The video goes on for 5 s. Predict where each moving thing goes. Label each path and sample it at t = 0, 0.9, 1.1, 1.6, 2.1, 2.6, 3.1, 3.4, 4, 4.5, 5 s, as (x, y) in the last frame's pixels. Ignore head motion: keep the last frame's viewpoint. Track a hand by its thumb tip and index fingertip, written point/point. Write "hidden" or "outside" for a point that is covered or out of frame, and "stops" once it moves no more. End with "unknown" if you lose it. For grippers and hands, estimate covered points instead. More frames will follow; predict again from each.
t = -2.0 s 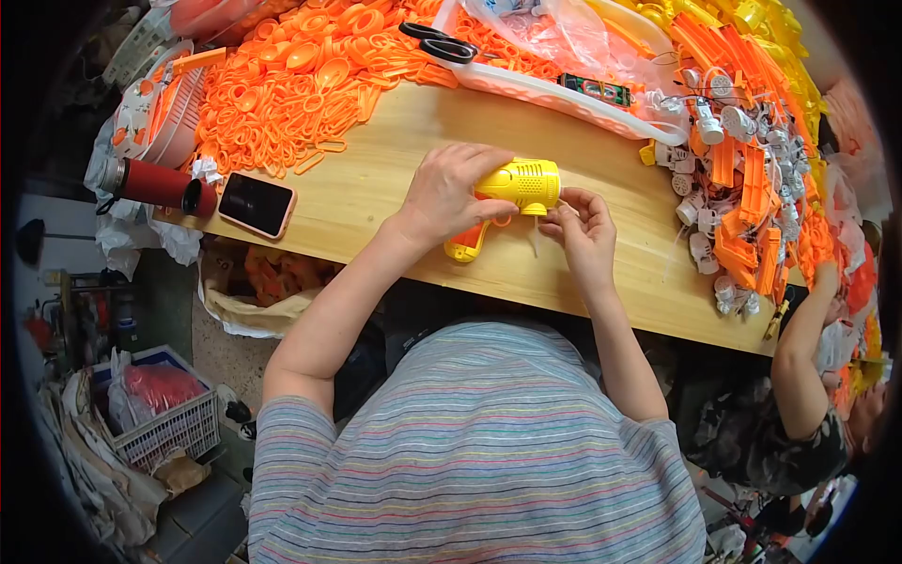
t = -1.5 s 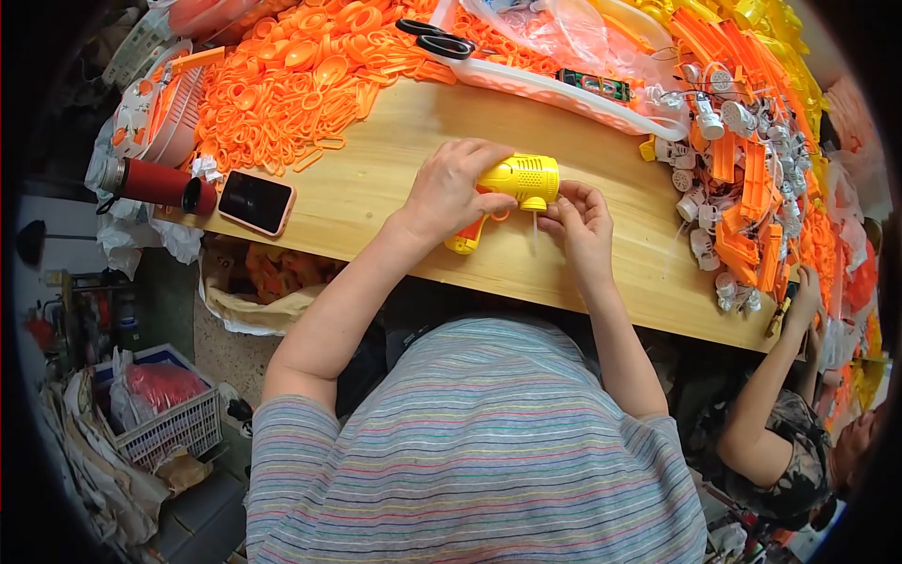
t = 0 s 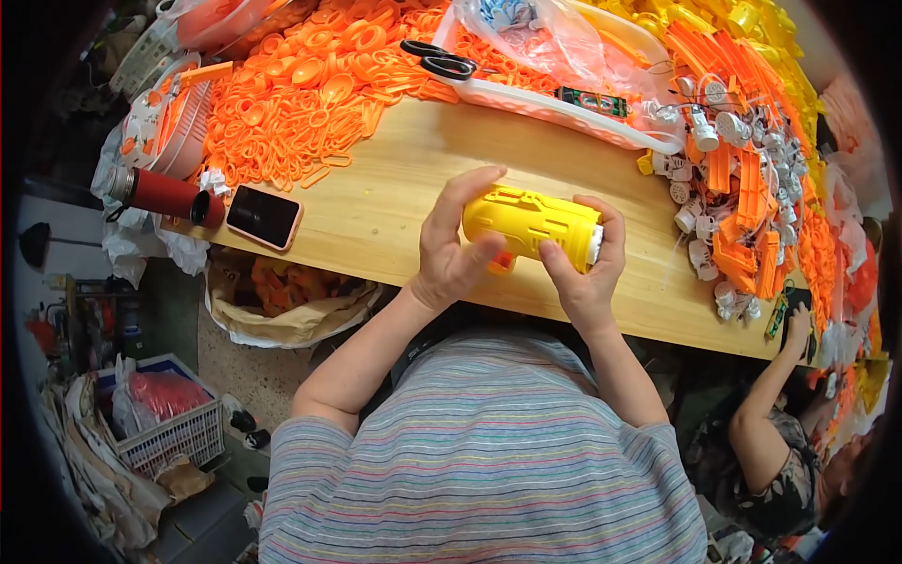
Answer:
yellow toy bubble gun: (531, 228) (553, 237) (558, 241) (559, 252) (561, 257) (546, 257) (532, 220) (507, 259) (511, 245) (536, 222) (544, 231)
left hand: (514, 241)/(505, 186) (524, 253)/(503, 202) (521, 263)/(509, 208) (523, 274)/(522, 215) (540, 244)/(542, 227) (476, 168)/(520, 209) (465, 207)/(485, 201) (433, 166)/(455, 198) (386, 159)/(434, 188) (433, 158)/(453, 193) (389, 49)/(372, 43)
right hand: (541, 243)/(575, 199) (581, 259)/(609, 208) (585, 263)/(613, 212) (583, 275)/(610, 220) (551, 284)/(597, 231) (546, 288)/(599, 240) (587, 217)/(547, 220) (547, 239)/(497, 259) (487, 280)/(528, 205) (513, 253)/(539, 198) (528, 253)/(546, 208)

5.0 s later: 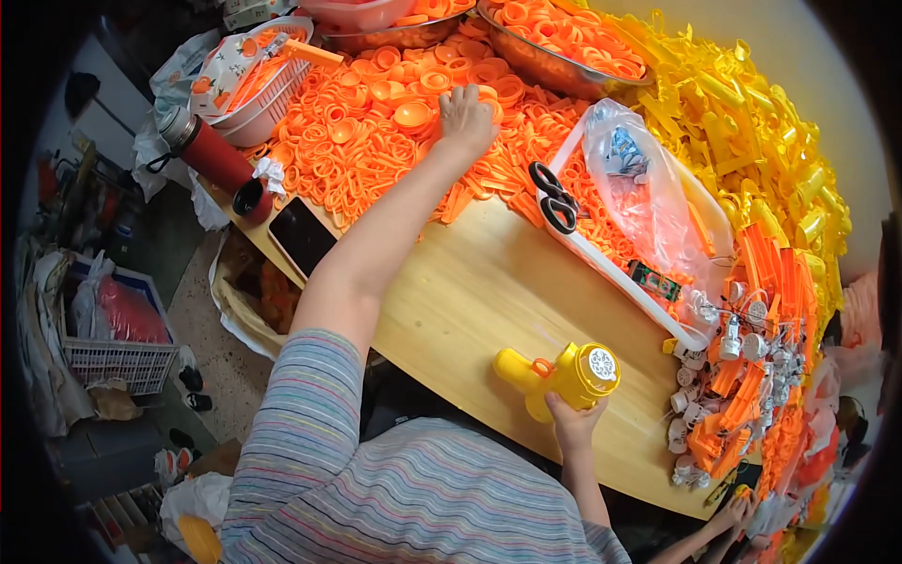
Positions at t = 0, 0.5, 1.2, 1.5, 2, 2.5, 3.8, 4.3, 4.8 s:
yellow toy bubble gun: (564, 379) (559, 387) (573, 408) (565, 407) (539, 412) (513, 420) (510, 414) (532, 356) (522, 325)
thick orange nozzle ring: (483, 102) (489, 133) (459, 191) (472, 292) (507, 305) (515, 369) (522, 363) hidden hidden
left hand: (498, 128)/(485, 113) (491, 151)/(480, 141) (486, 209)/(448, 175) (483, 253)/(451, 241) (506, 337)/(530, 298) (520, 390)/(530, 369) (533, 369)/(550, 363) (506, 225)/(501, 224) (432, 137)/(425, 134)
right hand: (543, 393)/(574, 360) (540, 399)/(568, 366) (561, 415)/(589, 383) (553, 412)/(589, 376) (529, 416)/(551, 373) (494, 428)/(511, 385) (511, 396)/(518, 355) (503, 391)/(542, 334) (501, 352)/(537, 308)

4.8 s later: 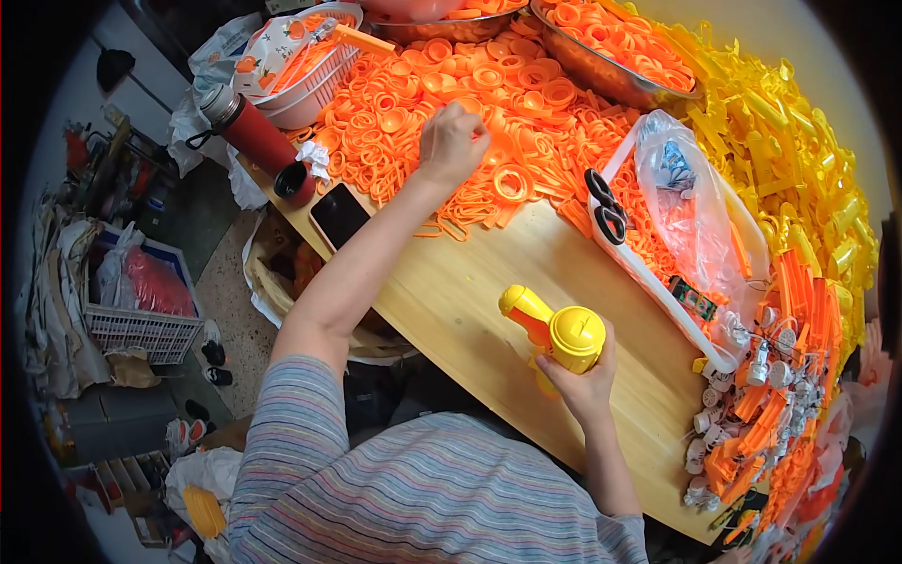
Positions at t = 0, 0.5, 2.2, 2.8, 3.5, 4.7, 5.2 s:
yellow toy bubble gun: (561, 331) (564, 336) (528, 347) (529, 344) (535, 342) (559, 348) (536, 382)
orange dome cap: (467, 109) (572, 301) (538, 354) (540, 352) (545, 349) (581, 352) (565, 360)
small orange handle cap: hidden hidden hidden hidden (489, 144) (571, 212) (502, 308)
left hand: (481, 133)/(474, 131) (549, 286)/(546, 278) (524, 142)/(530, 126) (510, 139)/(505, 122) (489, 132)/(496, 129) (603, 185)/(598, 195) (535, 269)/(519, 290)
right hand: (538, 357)/(577, 316) (532, 343)/(568, 310) (508, 359)/(552, 328) (507, 358)/(551, 327) (513, 354)/(557, 324) (536, 350)/(579, 325) (544, 360)/(553, 339)

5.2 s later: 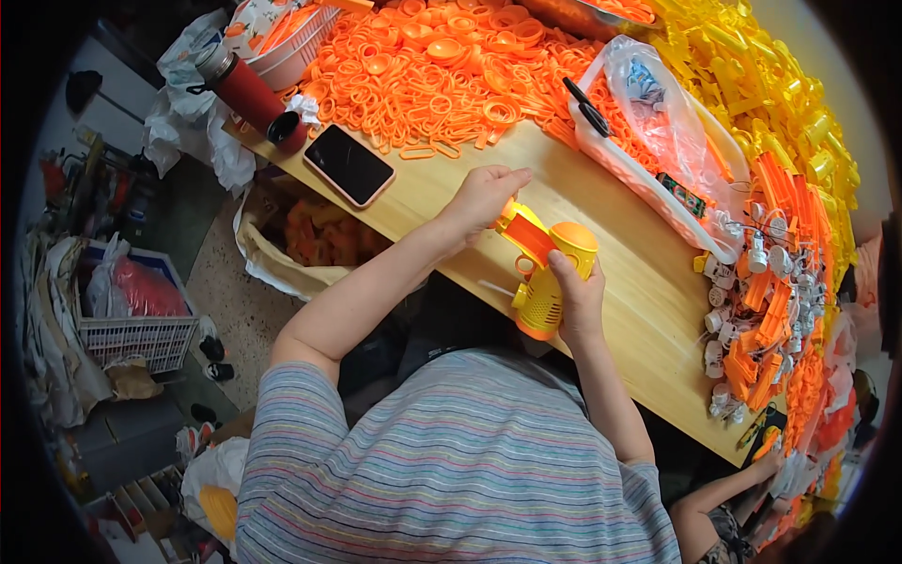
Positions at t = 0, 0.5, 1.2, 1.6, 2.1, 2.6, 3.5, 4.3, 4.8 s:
yellow toy bubble gun: (547, 279) (547, 326) (572, 300) (592, 292) (615, 285) (555, 287) (544, 297) (599, 268) (608, 264)
thick orange nozzle ring: (534, 330) (543, 384) (556, 352) (567, 342) (616, 336) (574, 338) (564, 339) (586, 325) (591, 321)
orange dome cap: (574, 237) (571, 276) (602, 261) (620, 255) (631, 241) hidden hidden (621, 220) (634, 220)
small orange handle cap: (502, 211) (502, 279) (543, 239) (575, 225) (576, 229) (485, 264) hidden (558, 210) (572, 201)
small orange clip piece: hidden hidden hidden (509, 160) (544, 192) (589, 235) (561, 268) hidden hidden
left hand: (529, 170)/(516, 192) (528, 227)/(523, 259) (547, 138)/(548, 131) (498, 157)/(501, 153) (523, 202)/(539, 190) (588, 234)/(616, 196) (560, 243)/(580, 230) (468, 80)/(462, 75) (482, 87)/(478, 84)
right hand: (552, 251)/(555, 237) (562, 297)/(546, 277) (589, 269)/(582, 263) (634, 269)/(594, 257) (655, 280)/(616, 260) (610, 248)/(541, 253) (561, 252)/(540, 245) (642, 265)/(603, 239) (651, 268)/(617, 238)

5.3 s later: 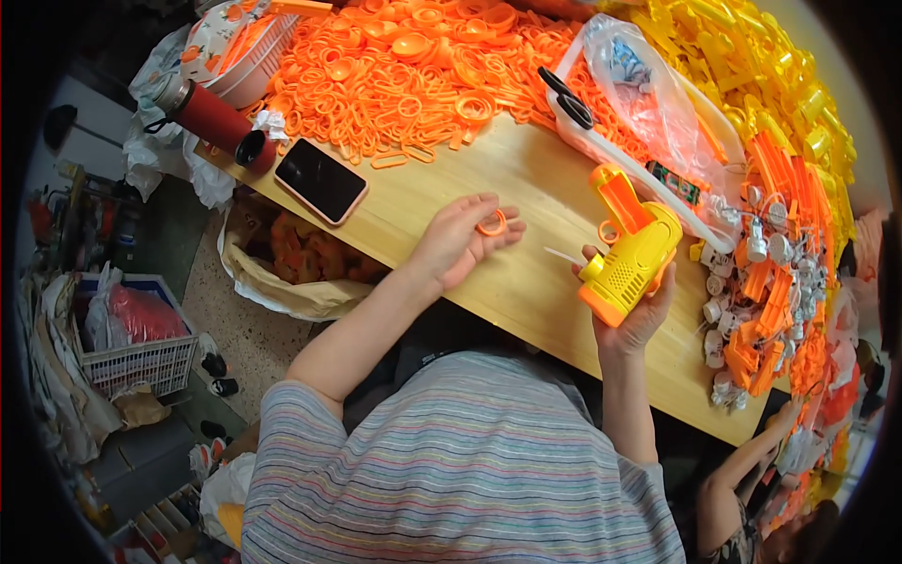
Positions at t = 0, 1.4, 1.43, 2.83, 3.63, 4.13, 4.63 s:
yellow toy bubble gun: (629, 254) (601, 242) (597, 240) (529, 238) stops
thick orange nozzle ring: (600, 306) (556, 291) (554, 290) (575, 258) stops
orange dome cap: (664, 211) (647, 208) (643, 205) (483, 217) stops
small orange handle cap: (603, 176) (582, 161) (578, 161) (461, 278) stops
thin orange ring: (490, 221) (555, 253) (553, 252) (543, 274) stops
orange oval frame: hidden hidden hidden hidden (450, 130) (465, 138) (477, 147)
left hand: (493, 201)/(499, 200) (578, 309)/(556, 240) (576, 310)/(554, 241) (432, 121)/(430, 112) (436, 132)/(437, 123) (447, 143)/(449, 133) (454, 150)/(459, 138)
right hand: (675, 264)/(635, 227) (614, 247)/(592, 219) (612, 249)/(591, 219) (649, 83)/(652, 74) (642, 94)/(652, 107) (656, 100)/(659, 103) (665, 98)/(666, 101)

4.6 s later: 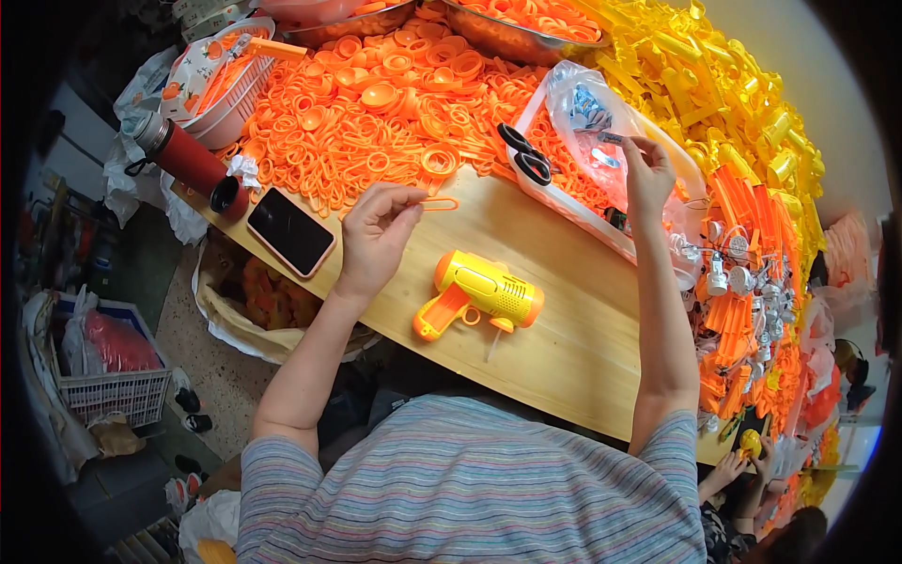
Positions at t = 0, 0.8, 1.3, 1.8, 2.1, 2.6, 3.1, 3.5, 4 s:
small orange handle cap: (424, 329) (424, 329) (424, 329) (424, 329) (424, 329) (424, 329) (424, 329) (438, 347) (438, 348)
orange oval frame: (438, 203) (512, 281) (512, 284) (514, 291) (512, 291) (510, 294) (476, 279) (485, 291) (482, 290)
blue printed label: (609, 137) (510, 279) (510, 284) (513, 290) (509, 290) (510, 294) (476, 279) (485, 291) (482, 290)
left hand: (416, 207)/(421, 194) (486, 275)/(496, 262) (486, 279)/(496, 269) (488, 285)/(497, 277) (488, 288)/(497, 279) (487, 294)/(494, 279) (467, 286)/(479, 267) (474, 297)/(482, 287) (466, 285)/(467, 264)
right hand: (624, 141)/(626, 143) (538, 279)/(536, 272) (533, 289)/(534, 279) (542, 286)/(529, 280) (545, 287)/(529, 279) (536, 289)/(543, 278) (501, 296)/(524, 259) (498, 302)/(507, 275) (500, 290)/(509, 281)

